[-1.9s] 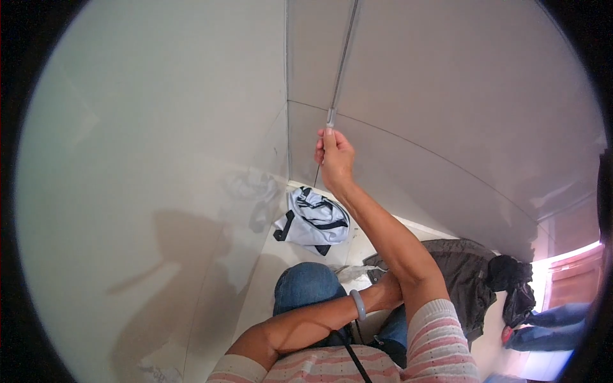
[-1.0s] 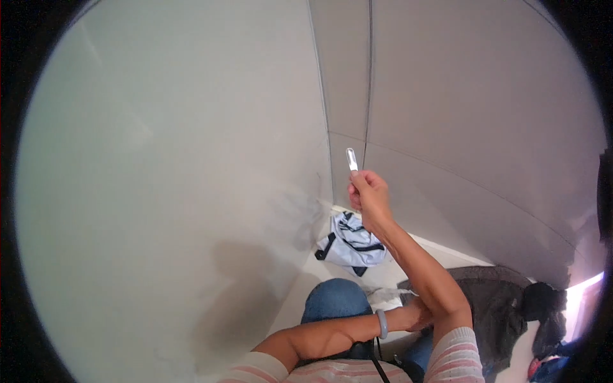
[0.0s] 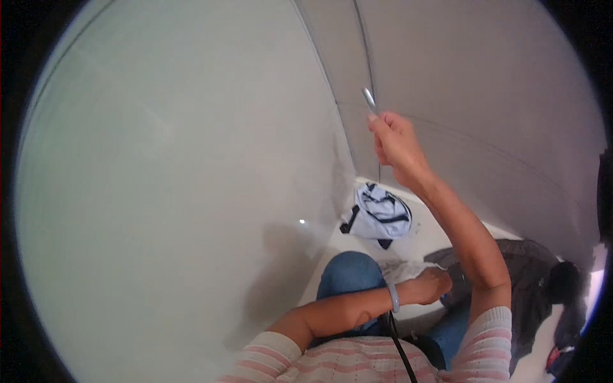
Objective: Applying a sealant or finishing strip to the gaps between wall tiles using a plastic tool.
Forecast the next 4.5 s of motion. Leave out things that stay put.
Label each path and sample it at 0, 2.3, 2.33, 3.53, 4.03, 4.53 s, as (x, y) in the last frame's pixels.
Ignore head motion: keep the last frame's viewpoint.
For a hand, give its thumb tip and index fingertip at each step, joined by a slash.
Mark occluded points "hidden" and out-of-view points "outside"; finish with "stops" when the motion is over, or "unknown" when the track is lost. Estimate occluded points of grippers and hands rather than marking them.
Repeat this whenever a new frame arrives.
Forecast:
flat silver-white seam tool: (371, 102) (342, 160) (343, 160) (362, 150) (349, 132) (345, 123)
left hand: (434, 292)/(435, 290) (429, 314)/(448, 300) (429, 312)/(448, 298) (440, 309)/(450, 306) (447, 308)/(456, 303) (453, 306)/(460, 301)
right hand: (373, 118)/(374, 132) (345, 170)/(342, 172) (345, 170)/(342, 172) (363, 156)/(358, 158) (350, 138)/(347, 138) (352, 123)/(347, 124)

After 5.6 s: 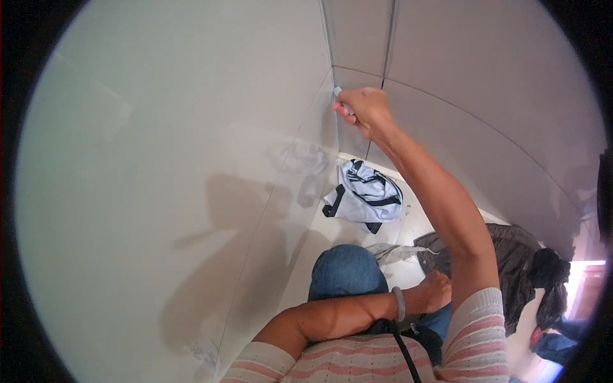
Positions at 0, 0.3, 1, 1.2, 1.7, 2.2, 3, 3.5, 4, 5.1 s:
flat silver-white seam tool: (338, 93) (334, 83) (343, 113) (341, 115) (339, 101) (363, 135) (350, 139) (352, 134) (415, 170) (450, 258)
left hand: (443, 298)/(441, 295) (448, 295)/(448, 292) (437, 300)/(439, 296) (439, 298)/(440, 295) (446, 296)/(447, 292) (438, 297)/(436, 296) (433, 306)/(443, 300) (429, 297)/(432, 296) (427, 286)/(422, 286) (463, 254)/(461, 256)
right hand: (339, 100)/(341, 102) (338, 84)/(341, 86) (346, 122)/(348, 126) (344, 122)/(345, 127) (345, 111)/(347, 115) (363, 139)/(364, 144) (349, 144)/(348, 148) (351, 141)/(348, 144) (419, 179)/(416, 179) (436, 265)/(437, 260)

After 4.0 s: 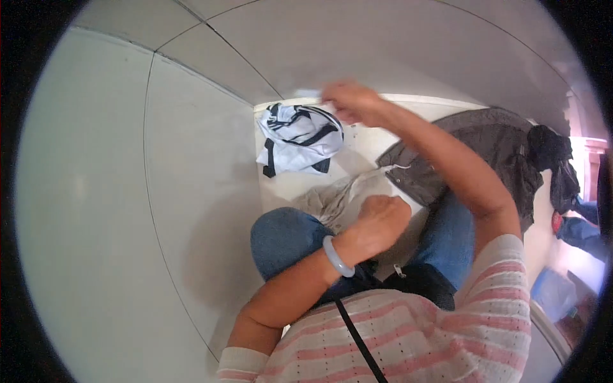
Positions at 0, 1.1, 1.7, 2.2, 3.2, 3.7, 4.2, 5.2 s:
flat silver-white seam tool: (310, 94) (422, 172) (403, 190) (431, 172) (445, 191) stops
curved blue seam tool: hidden (429, 152) (438, 137) (470, 145) (479, 139) (553, 159) (597, 162) (563, 152)
left hand: (401, 218)/(396, 219) (421, 176)/(423, 178) (425, 160)/(430, 160) (456, 169)/(457, 167) (468, 157)/(464, 156) (475, 193)/(474, 179) (445, 201)/(435, 212) (331, 290)/(316, 320)
right hand: (336, 97)/(334, 98) (412, 182)/(411, 176) (399, 198)/(401, 197) (424, 180)/(426, 180) (483, 161)/(470, 152) (549, 167)/(546, 166) (596, 170)/(594, 170) (570, 169)/(566, 166)

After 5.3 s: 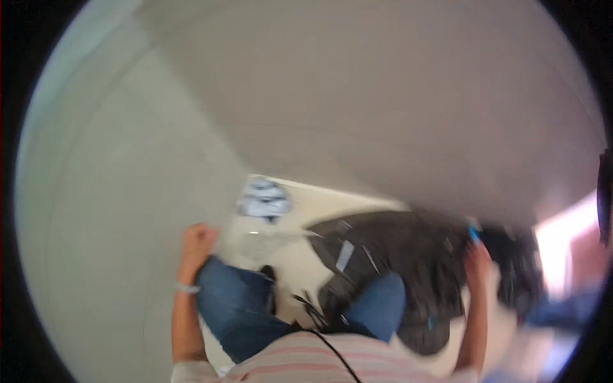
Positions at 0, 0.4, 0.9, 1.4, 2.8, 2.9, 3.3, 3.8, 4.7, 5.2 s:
curved blue seam tool: (474, 236) (510, 212) (530, 216) (530, 213) (132, 28) (122, 26) (119, 27) (125, 24) (172, 92) (194, 110)
left hand: (208, 232)/(201, 242) (198, 252)/(194, 257) (202, 249)/(197, 247) (213, 230)/(191, 197) (304, 219)/(307, 201) (298, 219)/(303, 202) (285, 215)/(289, 202) (284, 213)/(289, 201) (291, 225)/(293, 216) (286, 224)/(286, 218)
right hand: (476, 241)/(471, 237) (509, 224)/(512, 218) (529, 226)/(532, 213) (524, 230)/(524, 224) (146, 21)/(146, 27) (132, 20)/(132, 27) (125, 23)/(124, 27) (130, 18)/(128, 24) (180, 95)/(179, 100) (198, 116)/(199, 116)

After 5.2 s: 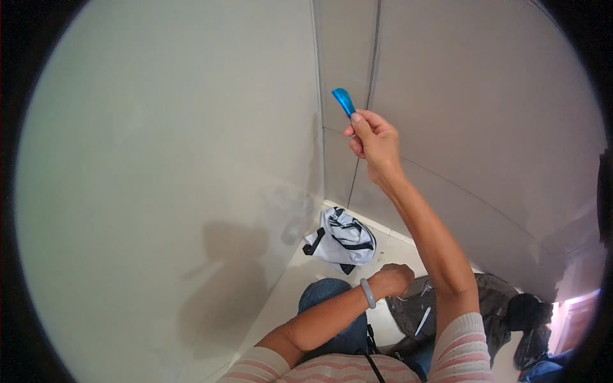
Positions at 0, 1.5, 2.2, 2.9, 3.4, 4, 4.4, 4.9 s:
curved blue seam tool: (346, 103) (329, 119) (329, 109) (334, 154) (330, 153) (329, 158) (361, 181) (469, 231)
left hand: (401, 293)/(399, 284) (401, 292)/(405, 287) (396, 294)/(399, 291) (398, 298)/(398, 294) (397, 299)/(396, 296) (396, 304)/(392, 297) (397, 302)/(396, 292) (394, 305)/(397, 293)
right hand: (354, 117)/(349, 116) (336, 133)/(332, 137) (334, 123)/(330, 128) (338, 157)/(335, 162) (334, 163)/(332, 169) (334, 167)/(332, 174) (368, 192)/(364, 195) (480, 241)/(476, 237)

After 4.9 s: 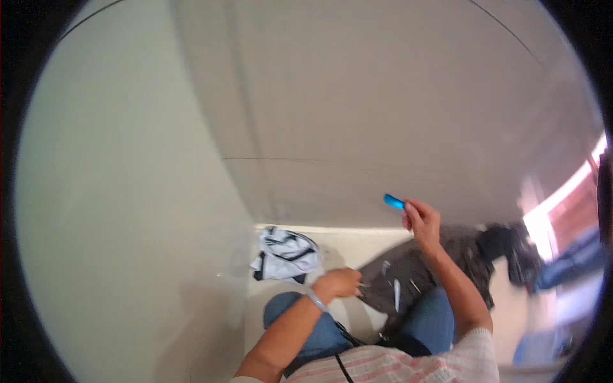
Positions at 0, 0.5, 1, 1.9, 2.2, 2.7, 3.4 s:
curved blue seam tool: (396, 202) (515, 248) (534, 250) (429, 251) (395, 281) (356, 338) (366, 329)
left hand: (356, 293)/(355, 282) (364, 290)/(369, 273) (380, 294)/(381, 281) (431, 283)/(424, 282) (397, 300)/(390, 289) (364, 348)/(366, 335) (379, 342)/(385, 339)
right hand: (410, 206)/(405, 204) (518, 261)/(519, 254) (538, 253)/(537, 251) (437, 259)/(436, 258) (402, 288)/(402, 290) (388, 332)/(380, 330) (389, 301)/(394, 302)

